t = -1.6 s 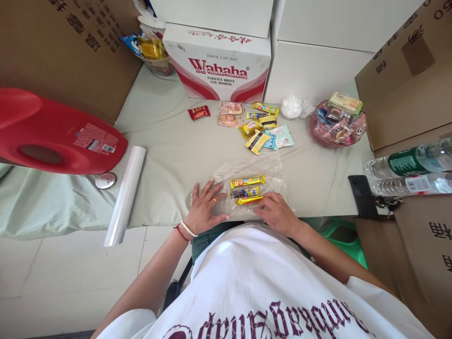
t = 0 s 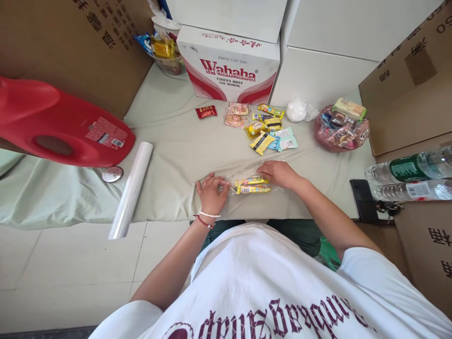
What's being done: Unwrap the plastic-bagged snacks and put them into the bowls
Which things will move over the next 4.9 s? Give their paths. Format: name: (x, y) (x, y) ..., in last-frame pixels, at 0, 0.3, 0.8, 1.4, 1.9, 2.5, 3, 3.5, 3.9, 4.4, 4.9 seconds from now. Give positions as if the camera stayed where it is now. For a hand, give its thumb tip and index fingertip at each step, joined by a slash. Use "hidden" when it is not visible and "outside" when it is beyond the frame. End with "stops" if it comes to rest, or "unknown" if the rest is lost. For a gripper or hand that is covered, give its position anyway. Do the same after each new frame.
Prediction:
bunch of yellow and brown snack bars: (252, 186) (252, 186) (252, 186) (246, 182) (252, 179) (260, 182) (255, 182) (244, 176) (246, 176) (266, 184) (368, 108)
clear plastic wrap sheet: (253, 180) (254, 178) (252, 176) (244, 182) (250, 180) (271, 188) (263, 182) (246, 177) (247, 175) (262, 186) (365, 109)
left hand: (227, 183)/(226, 185) (227, 182)/(226, 184) (228, 180)/(226, 180) (224, 175)/(224, 177) (252, 187)/(249, 178) (251, 183)/(253, 177) (249, 186)/(254, 178) (237, 192)/(246, 185) (227, 185)/(226, 180) (264, 189)/(262, 182) (227, 196)/(224, 190)
right hand: (262, 173)/(257, 173) (267, 166)/(260, 163) (249, 157)/(250, 160) (251, 193)/(248, 188) (252, 190)/(250, 190) (294, 188)/(293, 181) (273, 175)/(277, 178) (244, 185)/(243, 181) (247, 184)/(246, 175) (264, 187)/(264, 178) (373, 106)/(370, 102)

